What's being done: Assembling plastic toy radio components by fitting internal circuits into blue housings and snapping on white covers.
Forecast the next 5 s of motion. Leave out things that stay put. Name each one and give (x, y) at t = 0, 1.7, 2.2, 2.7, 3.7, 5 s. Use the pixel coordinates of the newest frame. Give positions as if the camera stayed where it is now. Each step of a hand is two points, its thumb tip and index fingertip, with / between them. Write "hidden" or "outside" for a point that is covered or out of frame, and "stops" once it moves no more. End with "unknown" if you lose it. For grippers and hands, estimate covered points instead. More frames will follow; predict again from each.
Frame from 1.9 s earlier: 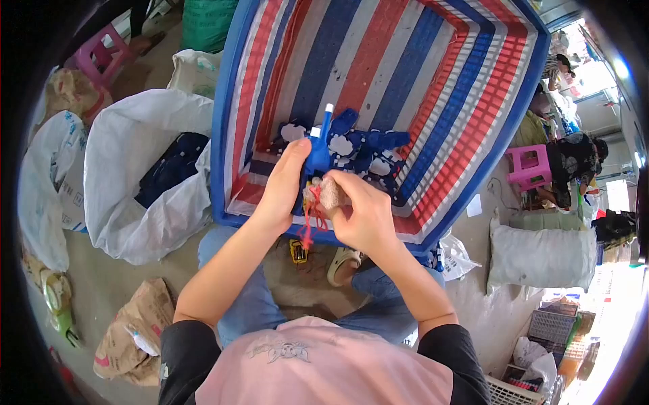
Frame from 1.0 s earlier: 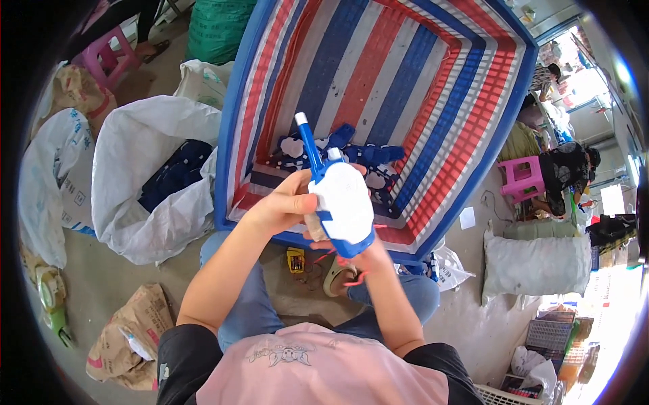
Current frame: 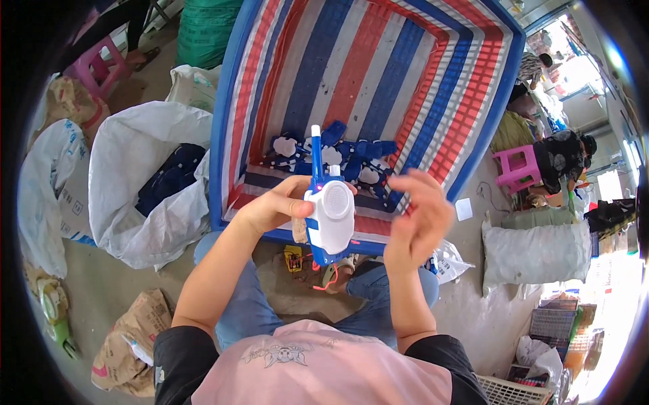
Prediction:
yellow battery tester with red wires: (299, 229) (298, 213) (303, 181) (309, 183) (301, 209) hidden
blue and white toy walkie-talkie: (331, 219) (140, 163) hidden hidden hidden hidden
blue and white toy walkie-talkie: hidden hidden hidden (308, 169) (286, 187) (328, 189)
left hand: (310, 215)/(348, 195) (148, 185)/(124, 140) (295, 235)/(301, 205) (291, 211)/(293, 183) (274, 158)/(304, 169) (265, 165)/(302, 155)
right hand: (396, 221)/(408, 189) (297, 224)/(296, 216) (301, 189)/(312, 181) (315, 190)/(318, 178) (308, 225)/(311, 195) (331, 212)/(332, 188)

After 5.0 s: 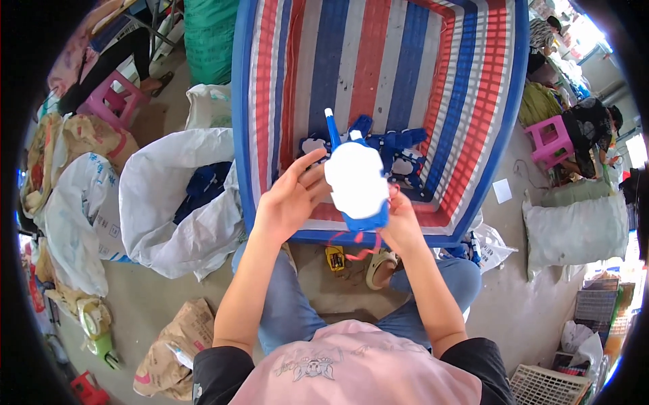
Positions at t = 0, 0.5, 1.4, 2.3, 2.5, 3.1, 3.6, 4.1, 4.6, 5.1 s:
yellow battery tester with red wires: hidden (320, 235) (323, 220) (304, 230) (299, 235) (297, 217) (312, 206) (327, 196) (299, 208) (305, 220)
blue and white toy walkie-talkie: (358, 185) (336, 216) (341, 196) (332, 223) (328, 238) (324, 209) (310, 195) (302, 192) (293, 205) (347, 194)
left hand: (288, 169)/(327, 155) (317, 225)/(343, 179) (306, 176)/(329, 174) (309, 197)/(341, 189) (310, 206)/(349, 195) (300, 180)/(330, 178) (273, 165)/(316, 154) (295, 163)/(309, 158) (292, 169)/(304, 172) (309, 182)/(322, 162)
right hand: (364, 209)/(362, 185) (401, 200)/(399, 183) (340, 226)/(360, 185) (358, 215)/(366, 197) (354, 195)/(354, 191) (346, 230)/(369, 201) (362, 202)/(369, 184) (321, 231)/(348, 188) (295, 191)/(309, 193) (370, 176)/(350, 177)

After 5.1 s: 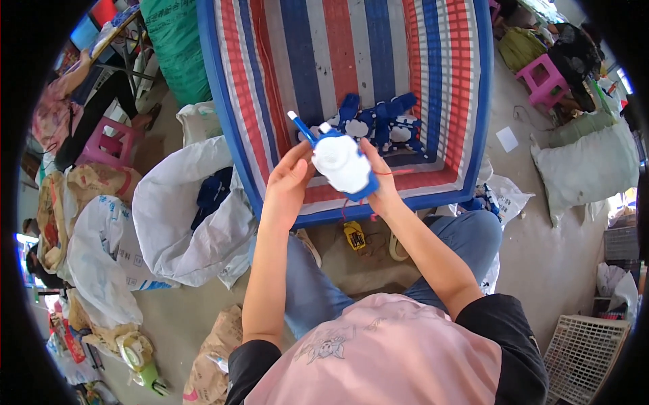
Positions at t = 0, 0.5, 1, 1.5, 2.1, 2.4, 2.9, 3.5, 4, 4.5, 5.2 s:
yellow battery tester with red wires: (305, 196) (313, 206) (313, 205) (356, 203) (416, 201) (507, 196) (482, 224) (486, 159) (395, 150) (368, 154) (370, 129)
blue and white toy walkie-talkie: (343, 165) (329, 184) (325, 179) (316, 176) (302, 143) (505, 173) (474, 212) hidden hidden hidden hidden
blue and white toy walkie-talkie: (310, 136) (310, 136) (310, 136) (310, 136) (310, 136) (310, 136) (310, 136) (310, 136) (310, 136) (313, 133) (331, 138)
left hand: (301, 160)/(312, 141) (302, 181)/(325, 152) (294, 173)/(313, 152) (264, 158)/(316, 138) (254, 160)/(298, 103) (474, 210)/(452, 151) unknown
right hand: (361, 144)/(343, 149) (364, 151)/(368, 140) (334, 187)/(338, 163) (343, 199)/(322, 184) (427, 213)/(409, 208) (512, 212)/(506, 194) (480, 222)/(477, 225) (489, 168)/(483, 160) (387, 148)/(395, 144) (371, 159)/(372, 152) (375, 144)/(375, 118)

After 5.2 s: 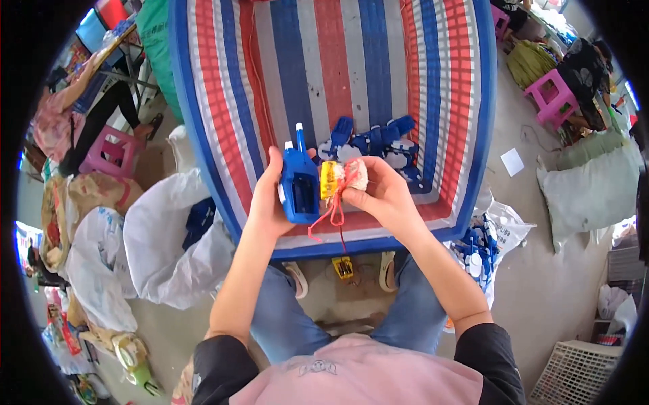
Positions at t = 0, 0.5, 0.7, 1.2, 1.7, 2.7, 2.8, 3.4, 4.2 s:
yellow battery tester with red wires: (341, 177) (322, 218) (329, 204) (325, 222) (322, 242) (314, 218) (313, 217) (346, 210) (413, 183)
blue and white toy walkie-talkie: (299, 186) (310, 204) (313, 201) (341, 185) (344, 235) (326, 197) (325, 195) (287, 193) hidden
left hand: (271, 147)/(315, 151) (315, 179)/(327, 181) (314, 171)/(323, 179) (276, 182)/(324, 152) (342, 233)/(349, 214) (313, 185)/(323, 176) (307, 184)/(322, 173) (252, 198)/(283, 149) (204, 211)/(187, 179)
right hand: (344, 195)/(349, 164) (327, 229)/(325, 205) (329, 215)/(331, 193) (346, 204)/(340, 178) (354, 192)/(350, 192) (346, 215)/(350, 186) (353, 207)/(353, 181) (340, 197)/(318, 179) (405, 179)/(415, 177)

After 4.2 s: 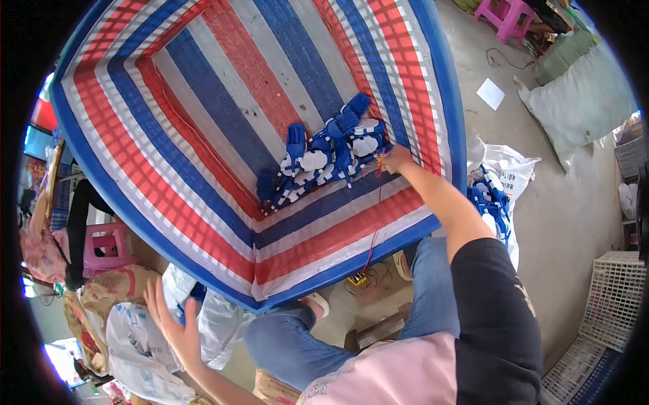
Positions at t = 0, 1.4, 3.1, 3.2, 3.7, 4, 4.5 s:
yellow battery tester with red wires: (383, 162) (268, 276) hidden hidden (258, 306) (262, 307) (255, 271)
blue and white toy walkie-talkie: hidden (257, 262) (255, 229) (261, 245) (263, 282) (269, 285) (216, 284)
left hand: (183, 306)/(154, 286) (222, 237)/(247, 225) (206, 258)/(226, 216) (203, 286)/(223, 224) (224, 302)/(244, 243) (228, 301)/(250, 245) (174, 297)/(198, 240)
right hand: (373, 162)/(382, 155) (284, 275)/(254, 258) (275, 242)/(266, 219) (282, 245)/(270, 235) (287, 288)/(247, 305) (290, 285)/(263, 300) (278, 276)/(261, 258)

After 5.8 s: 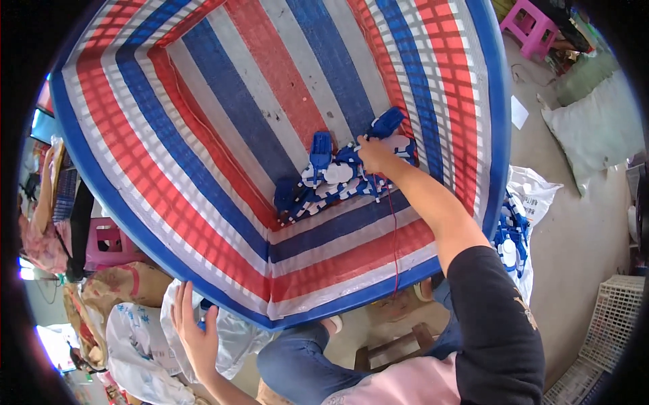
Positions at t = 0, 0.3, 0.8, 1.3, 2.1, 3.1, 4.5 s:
yellow battery tester with red wires: (373, 169) (356, 190) (356, 247) (332, 289) (320, 278) (314, 317) (305, 308)
blue and white toy walkie-talkie: (352, 155) (335, 169) (299, 275) (313, 273) (301, 266) (328, 291) (325, 288)
left hand: (210, 310)/(188, 285) (241, 298)/(218, 263) (249, 241)/(307, 240) (284, 236)/(321, 236) (266, 242)/(299, 238) (309, 312)/(316, 261) (269, 267)/(312, 251)
right hand: (371, 168)/(369, 156) (359, 202)/(360, 183) (365, 225)/(341, 231) (347, 298)/(330, 273) (335, 278)/(317, 260) (369, 280)/(352, 292) (367, 285)/(360, 292)

